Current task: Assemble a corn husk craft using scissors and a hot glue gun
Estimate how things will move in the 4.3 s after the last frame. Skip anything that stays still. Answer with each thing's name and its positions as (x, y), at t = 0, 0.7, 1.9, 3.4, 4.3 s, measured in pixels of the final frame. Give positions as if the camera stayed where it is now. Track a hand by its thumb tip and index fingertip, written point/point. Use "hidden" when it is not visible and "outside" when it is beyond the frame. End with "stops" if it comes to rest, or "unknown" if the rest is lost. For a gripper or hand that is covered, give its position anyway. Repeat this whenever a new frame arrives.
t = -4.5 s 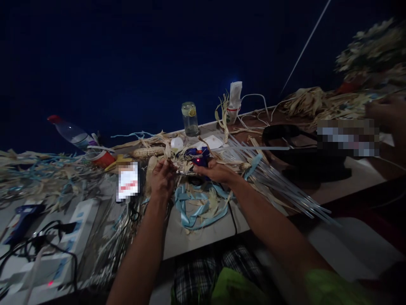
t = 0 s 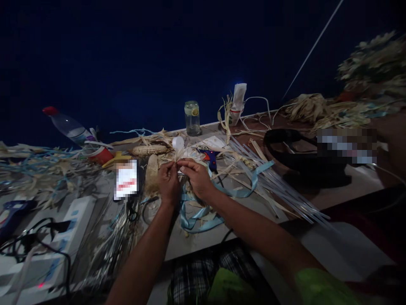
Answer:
small corn husk craft piece: (176, 159) (174, 159) (182, 161) stops
left hand: (175, 165)/(175, 164) (173, 164)/(175, 163) (184, 166)/(179, 166) (182, 164)/(180, 162) (186, 168)/(182, 167)
right hand: (182, 168)/(178, 165) (182, 169)/(178, 165) (184, 165)/(187, 165) (184, 166)/(186, 167) (186, 168)/(189, 170)

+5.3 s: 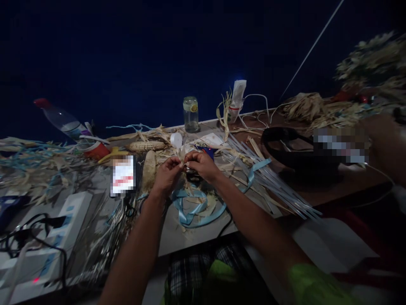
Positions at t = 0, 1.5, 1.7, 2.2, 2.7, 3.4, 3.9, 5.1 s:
small corn husk craft piece: (183, 158) (183, 158) (180, 157) (179, 160) (177, 160) (183, 160) (182, 160) (165, 160)
left hand: (185, 164)/(179, 161) (182, 163)/(181, 160) (175, 161)/(173, 159) (173, 161)/(171, 158) (175, 160)/(170, 158) (179, 163)/(177, 160) (179, 163)/(175, 159) (167, 158)/(163, 156)
right hand: (187, 165)/(186, 164) (195, 147)/(191, 153) (194, 147)/(190, 158) (184, 163)/(187, 166) (184, 160)/(182, 164) (184, 165)/(189, 167) (186, 163)/(190, 167) (199, 148)/(197, 146)

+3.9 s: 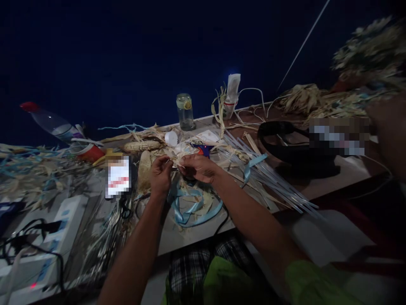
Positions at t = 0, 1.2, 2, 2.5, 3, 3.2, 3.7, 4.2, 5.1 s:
black-handled scissors: (187, 175) (187, 175) (182, 172) (189, 162) (194, 169) (194, 168) (196, 167) stops
small corn husk craft piece: (176, 160) (159, 160) (159, 158) (155, 157) (154, 159) (157, 159) (163, 159) (166, 158) (167, 159)
left hand: (173, 163)/(169, 159) (160, 158)/(157, 156) (159, 160)/(159, 156) (155, 159)/(155, 156) (155, 159)/(156, 156) (157, 159)/(158, 156) (161, 161)/(164, 157) (164, 161)/(167, 158) (165, 161)/(169, 159)
right hand: (178, 163)/(183, 167) (193, 147)/(191, 145) (191, 174)/(185, 164) (197, 166)/(196, 161) (207, 175)/(197, 170) (206, 174)/(197, 170) (208, 172)/(199, 169) (208, 173)/(201, 171) (208, 173)/(201, 172)

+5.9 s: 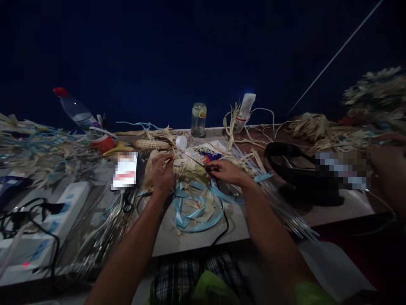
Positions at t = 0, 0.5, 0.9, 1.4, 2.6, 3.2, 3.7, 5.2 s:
black-handled scissors: (205, 167) (206, 162) (196, 169) (193, 172) (196, 180) stops
small corn husk craft piece: (173, 158) (173, 157) (174, 157) (176, 158) (183, 162) (189, 161) (186, 160) (182, 163)
left hand: (172, 160)/(173, 157) (171, 159)/(172, 157) (173, 159)/(171, 158) (176, 160)/(171, 158) (181, 163)/(180, 162) (187, 166)/(187, 163) (183, 163)/(182, 164) (182, 163)/(177, 162)
right hand: (210, 173)/(203, 167) (204, 167)/(201, 165) (197, 175)/(197, 167) (193, 177)/(196, 177) (187, 164)/(185, 166) (191, 162)/(190, 163) (197, 160)/(194, 158) (197, 164)/(193, 154)

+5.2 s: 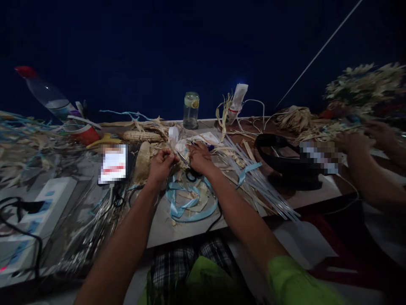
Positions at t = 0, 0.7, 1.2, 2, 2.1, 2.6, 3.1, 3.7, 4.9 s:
black-handled scissors: (190, 172) (190, 172) (190, 172) (190, 172) (190, 172) (190, 172) (190, 172) (188, 170) (194, 148)
wide pale corn husk strip: (185, 148) (184, 147) (180, 150) (170, 152) (170, 151) (171, 151) (172, 151) (165, 152) (167, 151)
right hand: (190, 156)/(186, 146) (193, 149)/(193, 139) (188, 151)/(189, 142) (188, 146)/(186, 145) (182, 152)/(181, 153) (184, 153)/(185, 157) (185, 153)/(186, 159) (190, 175)/(191, 169) (192, 156)/(190, 146)

